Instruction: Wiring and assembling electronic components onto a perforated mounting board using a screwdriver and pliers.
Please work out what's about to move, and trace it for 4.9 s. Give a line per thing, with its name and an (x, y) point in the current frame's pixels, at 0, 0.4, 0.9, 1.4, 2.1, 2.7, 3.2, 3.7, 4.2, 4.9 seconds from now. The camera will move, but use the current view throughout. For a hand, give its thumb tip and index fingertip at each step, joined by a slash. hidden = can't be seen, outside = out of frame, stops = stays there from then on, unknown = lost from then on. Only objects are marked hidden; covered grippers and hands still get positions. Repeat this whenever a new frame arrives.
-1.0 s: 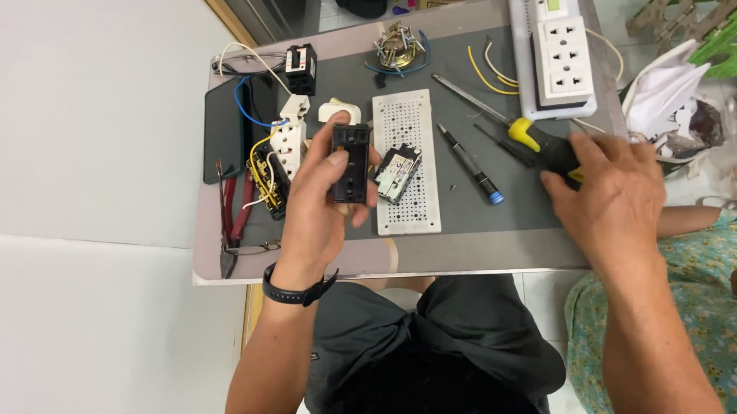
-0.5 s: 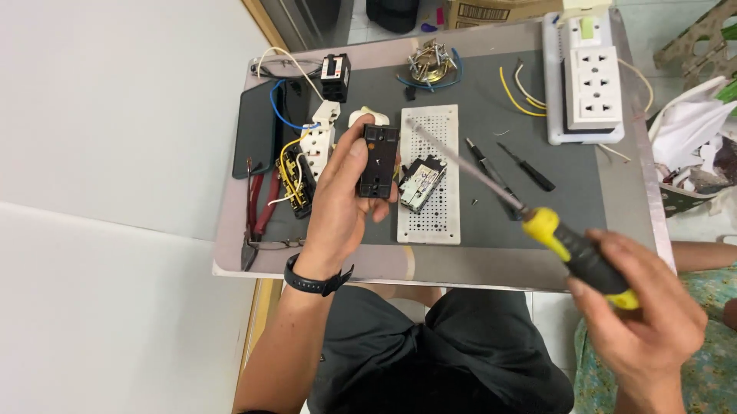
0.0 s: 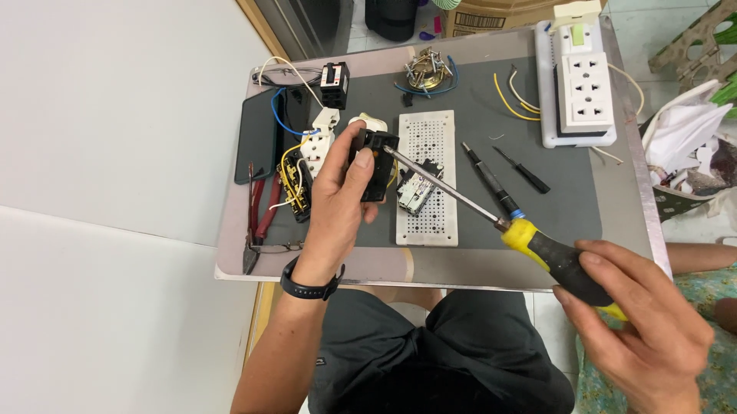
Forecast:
black plastic breaker housing: (373, 166) (358, 169) (347, 151) (337, 163) (374, 185) (383, 197) (376, 197) (384, 198) (387, 208) (373, 211)
large yellow and black screwdriver: (517, 233) (520, 229) (567, 175) (535, 150) stops
slim black screwdriver with blue cap: (492, 181) (492, 181) (492, 181) (492, 181) (436, 207) (444, 214) (449, 221) (453, 225) (448, 235) (438, 237)
left hand: (365, 155)/(363, 122) (359, 164)/(359, 134) (339, 137)/(339, 112) (332, 159)/(331, 120) (358, 160)/(382, 148) (377, 175)/(391, 154) (393, 181)/(396, 165) (399, 211)/(404, 156) (399, 216)/(413, 165) (384, 219)/(396, 167)
right hand: (561, 288)/(585, 256) (562, 279)/(586, 249) (605, 224)/(628, 199) (527, 196)/(544, 184) (461, 232)/(458, 211) (467, 229)/(459, 215) (444, 231)/(447, 207) (462, 224)/(448, 239) (455, 237)/(444, 254) (437, 230)/(434, 262)

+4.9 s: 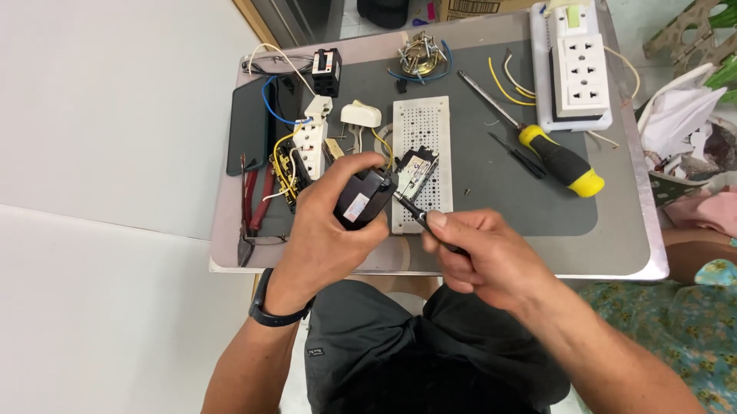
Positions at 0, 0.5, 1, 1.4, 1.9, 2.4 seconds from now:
black plastic breaker housing: (365, 199) (371, 210) (364, 180) (368, 186) (360, 183) (362, 200)
slim black screwdriver with blue cap: (432, 225) (440, 231) (420, 238) (409, 242) (407, 240) (399, 264)
left hand: (377, 207)/(387, 153) (396, 219)/(392, 162) (348, 156)/(372, 138) (360, 161)/(378, 143) (362, 169)/(369, 154) (370, 181)/(374, 161)
right hand: (431, 218)/(428, 251) (439, 225)/(432, 251) (425, 243)/(423, 226) (407, 248)/(410, 232) (405, 245)/(402, 235) (391, 265)/(395, 291)

